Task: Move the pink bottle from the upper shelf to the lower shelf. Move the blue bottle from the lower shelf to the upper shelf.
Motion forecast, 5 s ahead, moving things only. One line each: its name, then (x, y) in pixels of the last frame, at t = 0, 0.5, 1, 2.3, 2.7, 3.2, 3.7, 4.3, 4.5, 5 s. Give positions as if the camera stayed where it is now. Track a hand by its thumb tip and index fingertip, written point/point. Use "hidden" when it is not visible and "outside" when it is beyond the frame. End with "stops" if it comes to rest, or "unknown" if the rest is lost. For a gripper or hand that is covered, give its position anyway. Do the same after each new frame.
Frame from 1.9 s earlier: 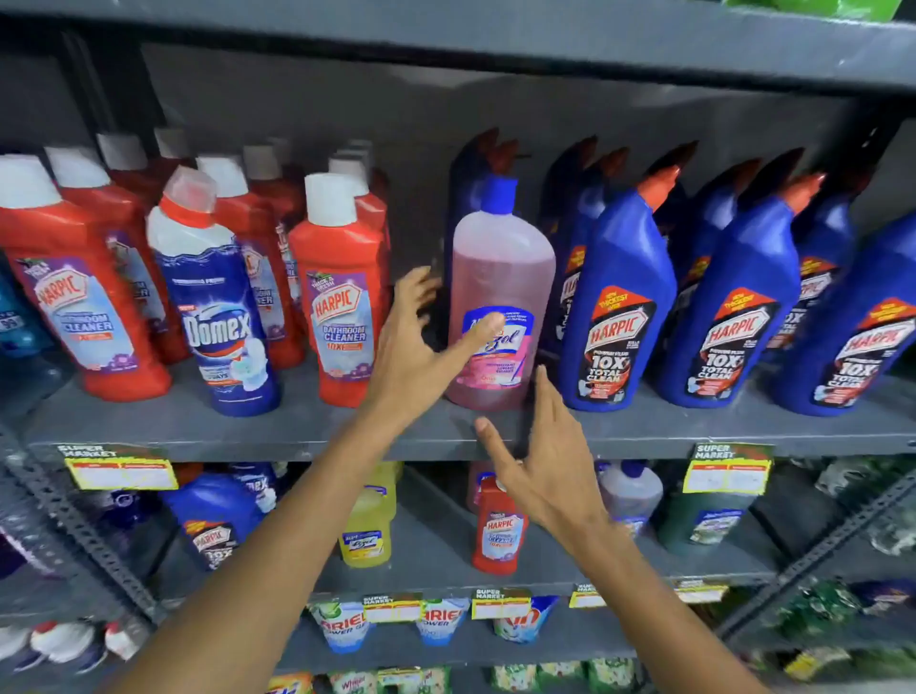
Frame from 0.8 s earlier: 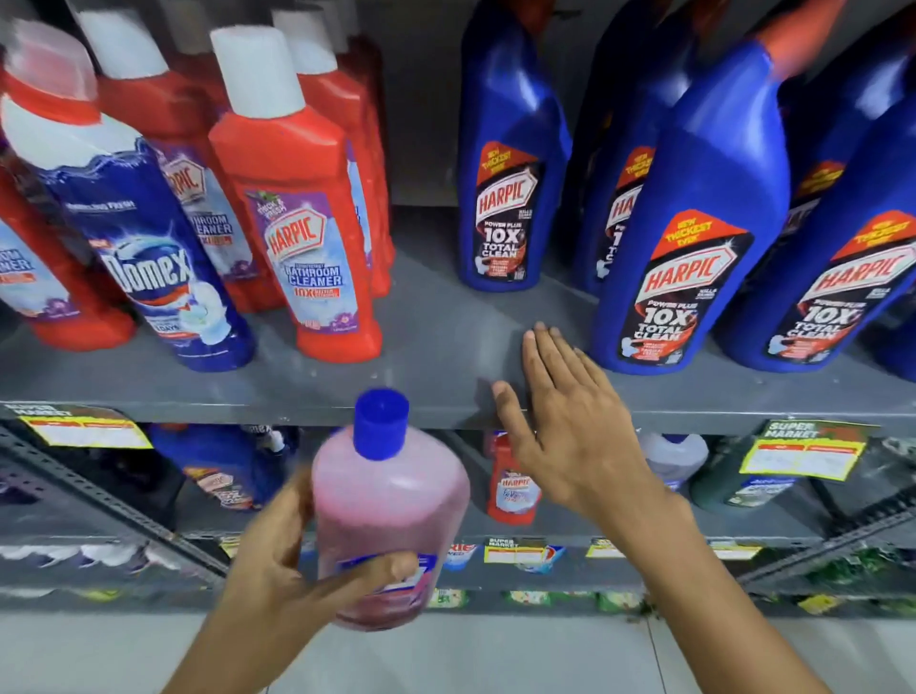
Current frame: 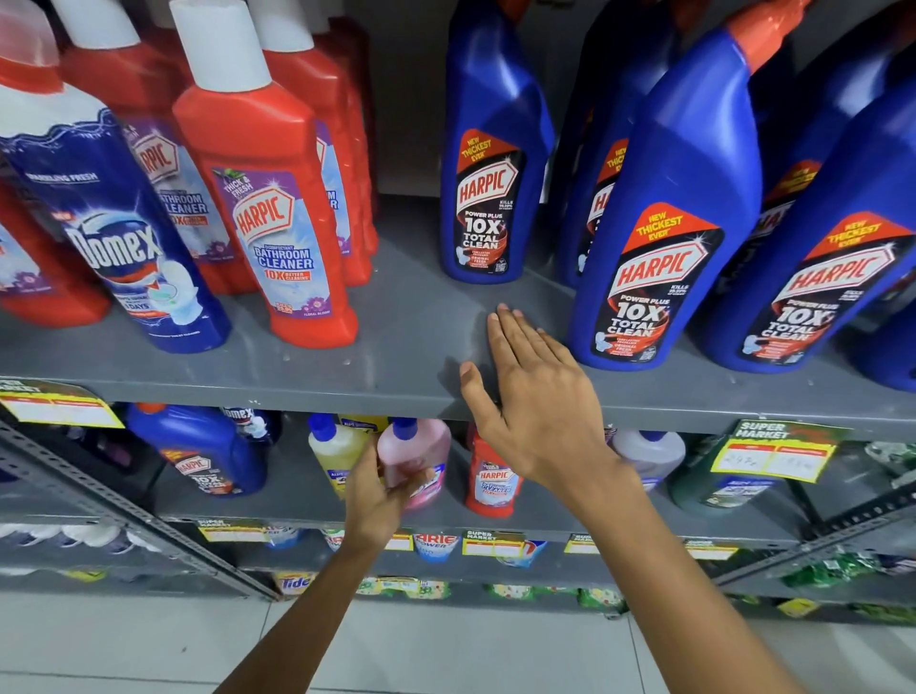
blue Harpic bottle: (196, 448) (196, 448) (196, 448) (196, 448) (196, 448) (206, 450) (195, 463) (229, 355) (303, 220) (443, 204)
left hand: (429, 478)/(396, 436) (425, 474)/(399, 433) (434, 465)/(396, 432) (354, 530)/(341, 533) (216, 522)/(183, 506) (206, 483)/(198, 451) (204, 497)/(196, 471) (249, 460)/(229, 371) (329, 327)/(282, 218) (455, 268)/(431, 195)
right hand: (473, 367)/(501, 317) (473, 367)/(501, 318) (472, 367)/(502, 317) (459, 379)/(460, 342) (253, 517)/(288, 468) (266, 501)/(298, 461) (258, 511)/(285, 471) (460, 418)/(467, 371) (501, 376)/(524, 333) (510, 379)/(530, 339)

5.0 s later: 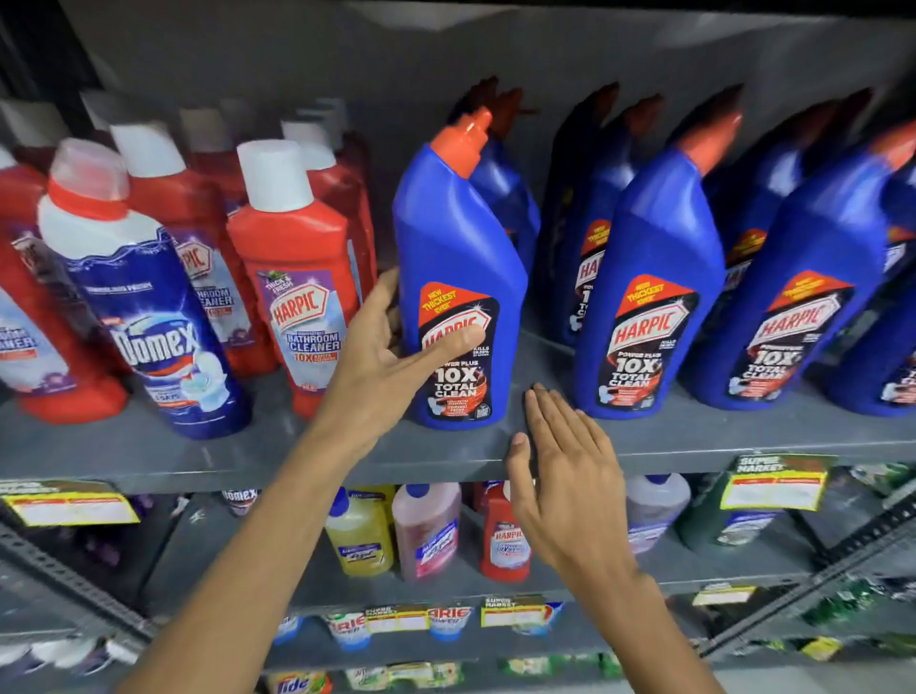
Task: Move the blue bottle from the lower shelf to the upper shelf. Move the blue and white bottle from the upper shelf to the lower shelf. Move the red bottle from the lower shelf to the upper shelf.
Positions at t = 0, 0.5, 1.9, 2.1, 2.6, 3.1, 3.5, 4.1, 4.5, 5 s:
blue Harpic bottle: (458, 286) (476, 281) (471, 308) stops
blue and white Domex bottle: (146, 303) (146, 303) (122, 307) outside (124, 594) (202, 542) (209, 539) stops
left hand: (473, 340)/(446, 279) (480, 341)/(460, 285) (164, 376)/(141, 318) (52, 477)/(19, 409) (161, 631)/(150, 562) (203, 583)/(204, 545) (216, 577)/(210, 538) (214, 583)/(208, 541) (332, 635)/(288, 649) (526, 561)/(488, 519)
right hand: (526, 436)/(537, 396) (525, 438)/(539, 398) (225, 458)/(263, 409) (227, 456)/(265, 409) (228, 456)/(266, 408) (225, 455)/(264, 408) (226, 455)/(263, 408) (220, 456)/(258, 409) (350, 538)/(346, 495) (558, 575)/(575, 534)

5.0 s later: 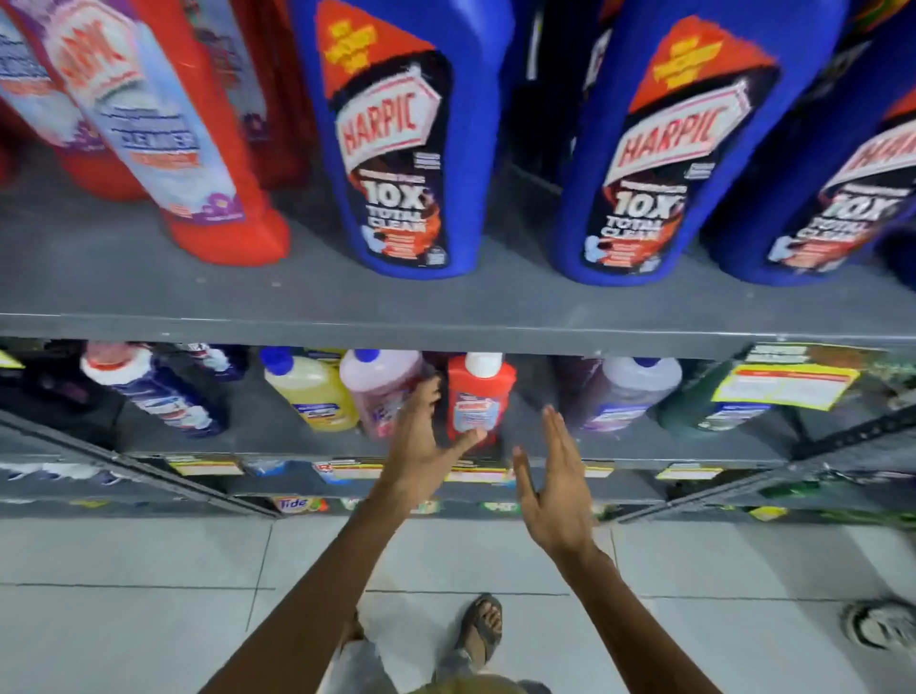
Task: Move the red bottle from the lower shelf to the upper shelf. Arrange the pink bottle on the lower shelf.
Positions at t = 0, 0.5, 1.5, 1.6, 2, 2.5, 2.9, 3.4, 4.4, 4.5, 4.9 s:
pink Lizol bottle: (382, 389) (382, 389) (382, 389) (382, 389) (382, 389) (382, 389) (382, 389) (382, 389) (380, 390) (389, 393) (446, 400)
red Harpic bottle: (478, 398) (475, 405) outside outside outside outside outside outside outside stops
left hand: (484, 434)/(451, 389) (478, 421)/(457, 384) (32, 362)/outside outside outside outside outside outside (394, 394)/(357, 372) (385, 391)/(363, 380) (429, 419)/(424, 389)
right hand: (518, 448)/(544, 411) (509, 445)/(527, 414) (290, 368)/(269, 322) (216, 346)/(204, 286) (116, 307)/(134, 258) (111, 303)/(140, 257) (110, 303)/(137, 256) (108, 303)/(133, 257) (497, 442)/(526, 419) (502, 442)/(529, 417) (504, 448)/(529, 415)

